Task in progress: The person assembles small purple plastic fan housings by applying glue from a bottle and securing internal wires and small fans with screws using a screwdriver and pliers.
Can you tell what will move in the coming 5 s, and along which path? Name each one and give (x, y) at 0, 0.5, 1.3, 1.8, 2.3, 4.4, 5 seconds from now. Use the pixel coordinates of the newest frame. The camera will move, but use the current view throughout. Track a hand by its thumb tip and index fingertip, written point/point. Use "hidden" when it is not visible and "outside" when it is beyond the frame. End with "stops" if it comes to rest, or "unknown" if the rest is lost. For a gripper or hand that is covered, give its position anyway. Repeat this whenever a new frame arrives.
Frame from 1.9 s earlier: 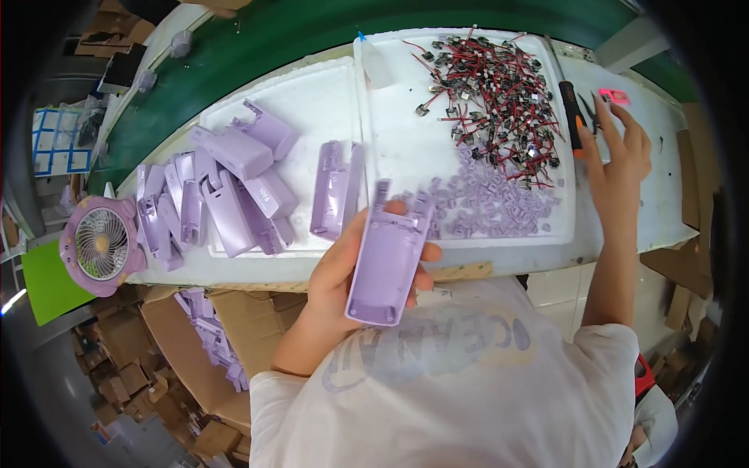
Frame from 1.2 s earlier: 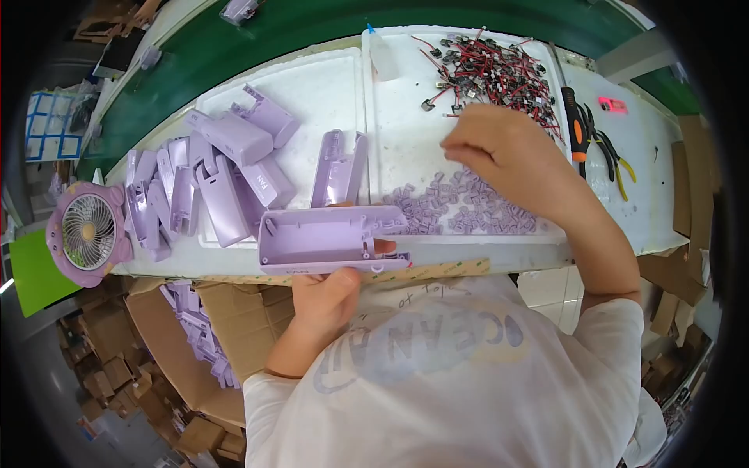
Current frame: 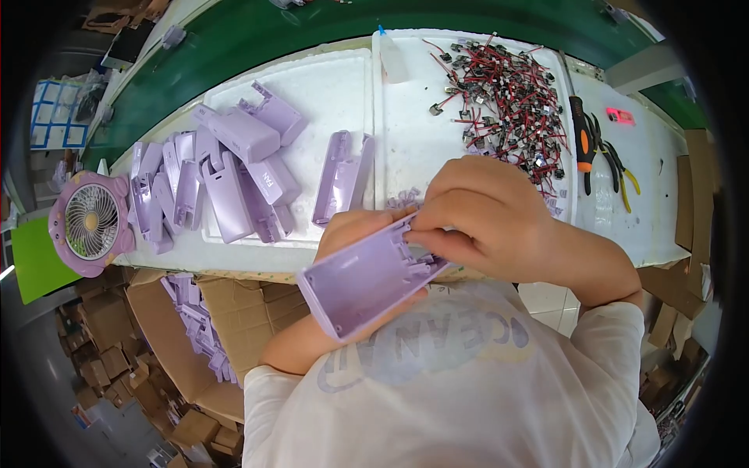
purple plastic fan housing: (369, 278) (378, 278) (322, 207) (319, 207) (346, 191) (351, 230) (359, 226)
glue bottle with blue tip: (392, 60) (392, 60) (395, 69) (505, 69) (496, 176) (392, 65) (392, 65)
small component with red wires: (435, 109) (435, 109) (435, 109) (435, 109) (435, 109) (432, 124) (408, 149)
left hand: (423, 289)/(387, 212) (430, 289)/(395, 213) (296, 220)/(328, 176) (302, 218)/(351, 188) (317, 211)/(366, 182) (296, 220)/(349, 178) unknown
right hand: (424, 235)/(435, 222) (429, 229)/(436, 216) (408, 64)/(379, 54) (419, 82)/(429, 83) (426, 212)/(416, 202) (436, 114)/(444, 108) (417, 119)/(423, 115)

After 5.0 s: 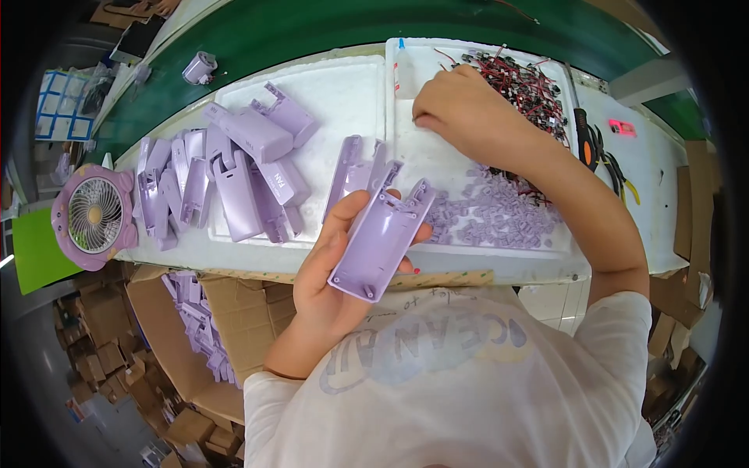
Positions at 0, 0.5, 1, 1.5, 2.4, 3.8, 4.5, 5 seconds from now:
purple plastic fan housing: (378, 230) (385, 227) (389, 225) (384, 201) (426, 8) (601, 51) stops
purple plastic fan housing: (353, 170) (353, 170) (353, 170) (353, 170) (363, 181) (336, 216) (350, 243) (372, 248)
black-handled pliers: (605, 158) (605, 158) (605, 158) (605, 158) hidden (577, 138) (581, 145) (605, 146)
small component with red wires: (419, 155) (391, 185) (393, 182) (385, 162) outside hidden hidden hidden
right hand: (426, 127)/(432, 124) (419, 198)/(411, 187) (417, 188)/(421, 181) (412, 161)/(403, 142) (440, 36)/(443, 32) (594, 157)/(600, 155) (588, 159)/(591, 151) (607, 153)/(611, 150)

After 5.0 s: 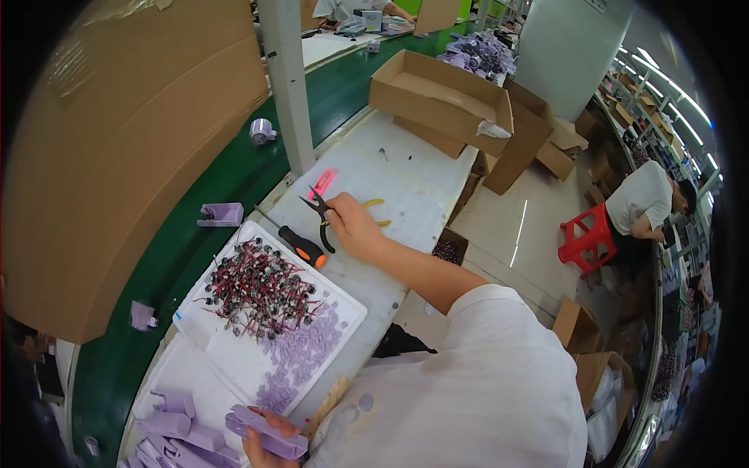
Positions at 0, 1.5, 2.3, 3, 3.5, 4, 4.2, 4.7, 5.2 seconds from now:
purple plastic fan housing: (268, 433) (287, 420) (281, 420) (263, 454) (259, 448) (255, 435) (253, 440) stops
black-handled pliers: (323, 214) (396, 161) (348, 225) stops
black and orange screwdriver: (302, 247) (302, 247) (302, 247) (302, 247) (302, 247) (302, 238) (294, 272) (315, 361) (313, 364)
left hand: (242, 427)/(251, 410) (272, 416)/(288, 397) (248, 425)/(256, 395) (242, 463)/(244, 433) (227, 448)/(244, 416) (219, 434)/(240, 397) (221, 436)/(236, 400) (219, 444)/(237, 404) (220, 450)/(244, 409)
right hand: (326, 218)/(327, 211) (368, 149)/(377, 150) (441, 87)/(475, 72) (212, 311)/(208, 307) (247, 215)/(253, 208) (307, 230)/(312, 220) (308, 256)/(298, 256) (344, 350)/(320, 357) (342, 352)/(318, 359)

